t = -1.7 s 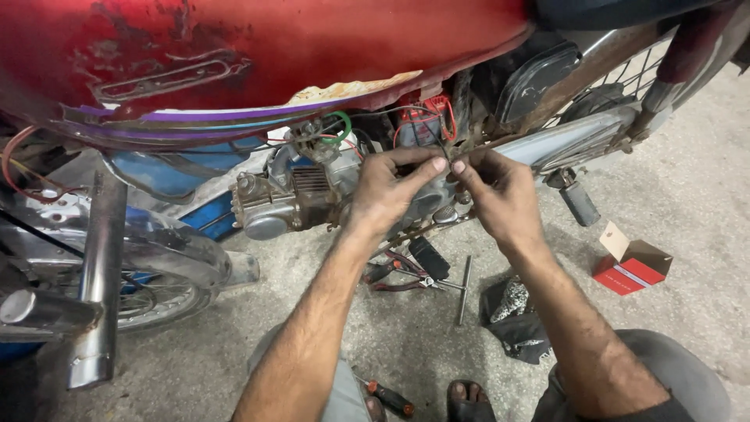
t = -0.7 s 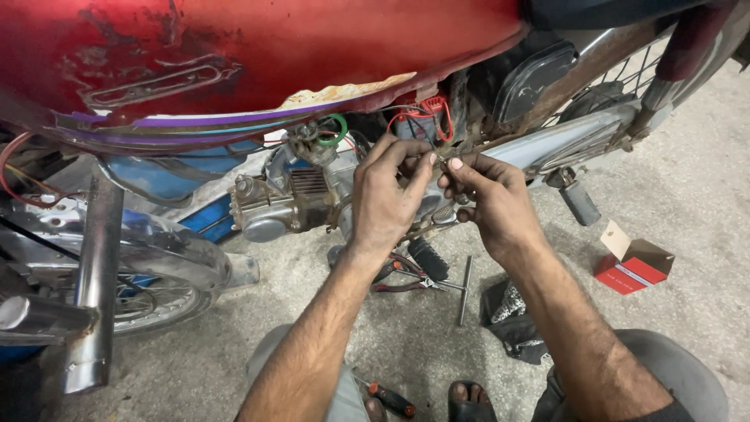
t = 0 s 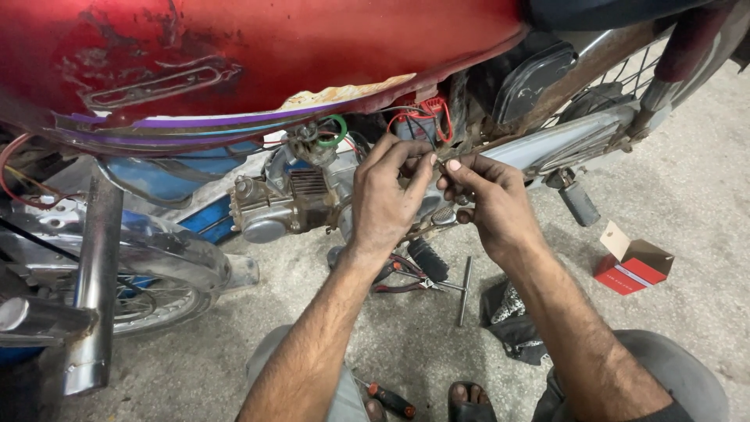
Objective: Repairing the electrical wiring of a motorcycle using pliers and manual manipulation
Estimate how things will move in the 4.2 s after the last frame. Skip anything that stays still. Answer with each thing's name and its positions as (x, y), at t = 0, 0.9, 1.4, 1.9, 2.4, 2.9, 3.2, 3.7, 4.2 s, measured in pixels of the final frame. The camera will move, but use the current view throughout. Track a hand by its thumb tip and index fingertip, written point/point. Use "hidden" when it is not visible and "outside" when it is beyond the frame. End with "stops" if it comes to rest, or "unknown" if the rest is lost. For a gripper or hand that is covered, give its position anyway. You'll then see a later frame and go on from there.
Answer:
black battery wire: (442, 162) (440, 163) (443, 163) (437, 150) (431, 135) (415, 134) stops
left hand: (433, 154)/(430, 148) (435, 158)/(432, 150) (435, 160)/(433, 158) (428, 157)/(428, 132) (426, 146)/(424, 137) (411, 142)/(411, 135) (413, 141)/(409, 134) stops
right hand: (448, 162)/(440, 170) (444, 162)/(439, 171) (447, 164)/(441, 169) (442, 163)/(447, 152) (436, 142)/(440, 132) (419, 138)/(427, 125) (417, 142)/(422, 129) (415, 142)/(413, 135) (416, 144)/(412, 140)

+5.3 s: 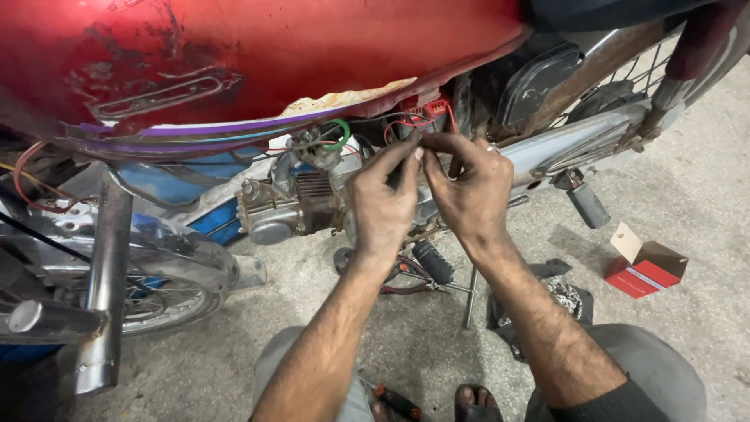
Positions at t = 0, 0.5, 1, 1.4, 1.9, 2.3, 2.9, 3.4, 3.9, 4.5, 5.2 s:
black and orange screwdriver: (396, 401) (396, 401) (396, 401) (396, 401) (396, 401) (396, 401) (396, 401) (397, 405) (405, 395) (397, 313) (382, 323)
black and red screwdriver: (383, 277) (383, 277) (383, 277) (383, 277) (383, 277) (383, 277) (383, 277) (383, 277) (383, 277) (416, 304) (385, 289)
red-handled pliers: (421, 281) (421, 281) (421, 281) (421, 281) (421, 281) (421, 281) (421, 281) (421, 281) (419, 282) (438, 317) (435, 300)
metal T-handle wrench: (471, 292) (471, 292) (471, 292) (471, 292) (471, 292) (471, 292) (471, 292) (471, 292) (464, 302) (471, 323) (463, 341)
left hand: (421, 154)/(422, 143) (416, 157)/(417, 135) (421, 160)/(424, 149) (421, 163)/(421, 164) (424, 159)/(423, 156) (426, 162)/(423, 145) (473, 264)/(476, 257) (398, 386)/(406, 371) (397, 394)/(405, 384) (401, 315)/(400, 292) (394, 322)/(390, 315)
right hand: (425, 150)/(419, 142) (426, 154)/(419, 144) (433, 154)/(424, 145) (439, 161)/(428, 155) (440, 157)/(429, 150) (454, 155)/(452, 146) (487, 241)/(483, 235) (445, 300)/(439, 292) (457, 299)/(457, 295) (472, 348)/(464, 328) (452, 325)/(460, 318)

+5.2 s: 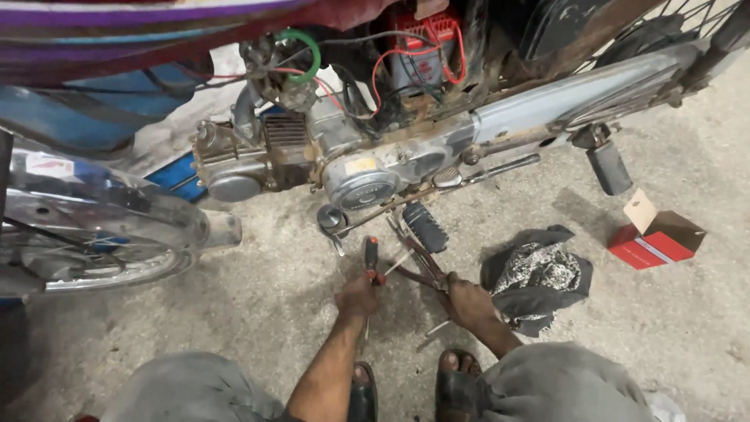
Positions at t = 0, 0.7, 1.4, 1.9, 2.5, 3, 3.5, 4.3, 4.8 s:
black and orange screwdriver: (366, 290) (385, 305) (377, 322) stops
red-handled pliers: (424, 271) (407, 295) (393, 318) stops
metal T-handle wrench: (452, 320) (427, 341) stops
black and leopard-print rag: (537, 275) (539, 274) (455, 305) (465, 290) (411, 279) (387, 277) (330, 320) stops
left hand: (379, 288)/(376, 280) (404, 296)/(379, 281) (455, 282)/(470, 288) (472, 290)/(466, 289) (379, 308)/(390, 271) (418, 255)/(380, 252) (423, 245)/(418, 252) (422, 232)/(420, 233) (413, 68)/(367, 54)
right hand: (442, 295)/(451, 286) (515, 268)/(529, 247) (460, 282)/(458, 272) (467, 278)/(472, 263) (427, 295)/(421, 322) (450, 303)/(440, 301) (457, 102)/(468, 84) outside/(467, 5) outside/(447, 22)

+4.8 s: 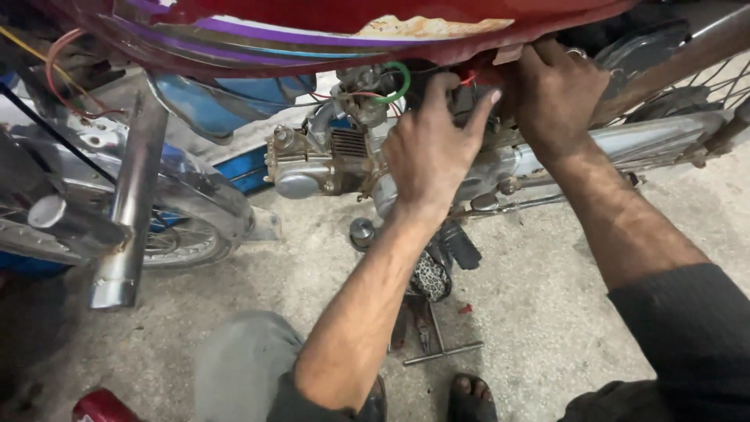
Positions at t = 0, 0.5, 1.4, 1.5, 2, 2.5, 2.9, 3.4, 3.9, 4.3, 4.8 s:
black battery wire: (477, 106) (476, 107) (477, 110) (477, 110) (465, 100) (470, 86) (468, 92) (464, 110) (456, 110) (458, 86) (463, 89)
left hand: (495, 97)/(452, 83) (465, 91)/(453, 78) (495, 143)/(461, 130) (490, 140)/(460, 121) (461, 125)/(444, 98) (475, 127)/(483, 85) (480, 118)/(474, 96) (478, 124)/(452, 119) (473, 127)/(456, 119) (467, 136)/(465, 82) (475, 105)/(464, 93)
right hand: (506, 43)/(518, 67) (509, 53)/(517, 65) (514, 40)/(535, 69) (521, 43)/(536, 72) (527, 46)/(533, 76) (522, 42)/(535, 73) (535, 47)/(540, 72) (529, 43)/(541, 71) (534, 45)/(542, 71) (525, 42)/(540, 71) (530, 47)/(537, 67)

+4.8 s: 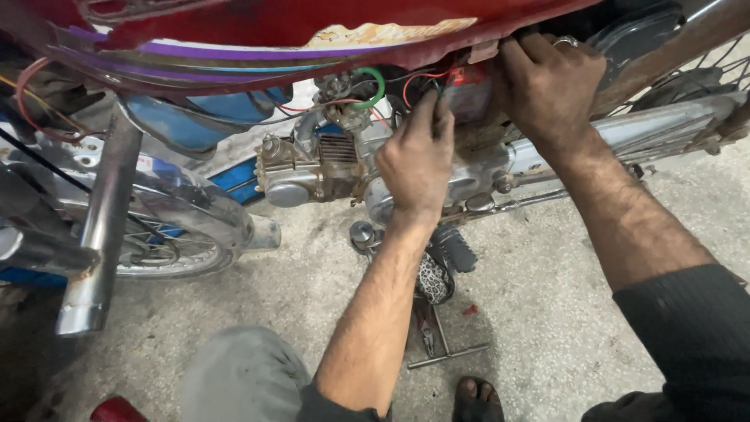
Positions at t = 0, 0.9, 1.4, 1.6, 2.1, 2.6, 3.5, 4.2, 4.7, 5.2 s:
thin red wire: (407, 87) (407, 87) (406, 89) (406, 90) (424, 84) (413, 87) (430, 79) (426, 82) (438, 82) (438, 79)
left hand: (449, 105)/(438, 94) (455, 105)/(447, 113) (415, 124)/(402, 105) (428, 122)/(396, 104) (428, 116)/(418, 100) (425, 125)/(417, 100) (442, 116)/(427, 92) (427, 115)/(421, 93) (438, 95)/(429, 83) (440, 108)/(435, 85)
right hand: (502, 42)/(511, 62) (499, 46)/(511, 61) (495, 38)/(507, 50) (495, 39)/(508, 54) (499, 44)/(510, 63) (491, 40)/(508, 60) (493, 38)/(508, 56) (475, 73)/(441, 77) (463, 63)/(470, 80) (463, 51)/(481, 72)

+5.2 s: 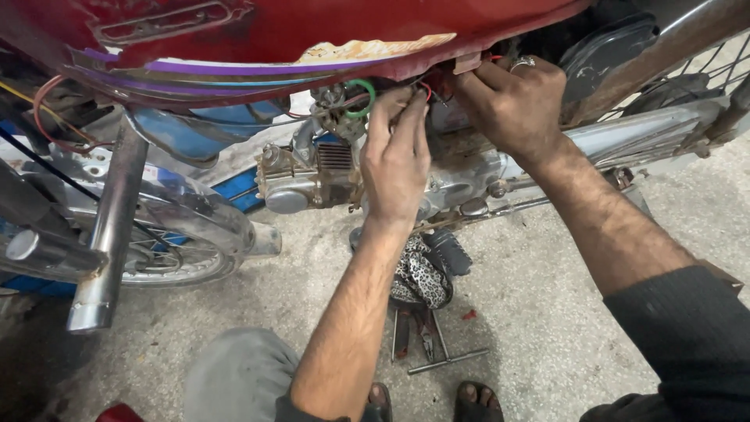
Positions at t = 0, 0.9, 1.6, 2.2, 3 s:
thin red wire: (427, 89) (432, 81) (406, 99) stops
black and leopard-print rag: (421, 275) (421, 275) (421, 275) (421, 275) (376, 309)
left hand: (428, 116)/(422, 96) (428, 102)/(426, 77) (418, 130)/(419, 109) (325, 254)/(350, 264) (374, 335)/(364, 284)
right hand: (447, 63)/(465, 82) (482, 70)/(474, 75) (489, 63)/(484, 68) (399, 323)/(407, 320) (364, 311)/(365, 292)

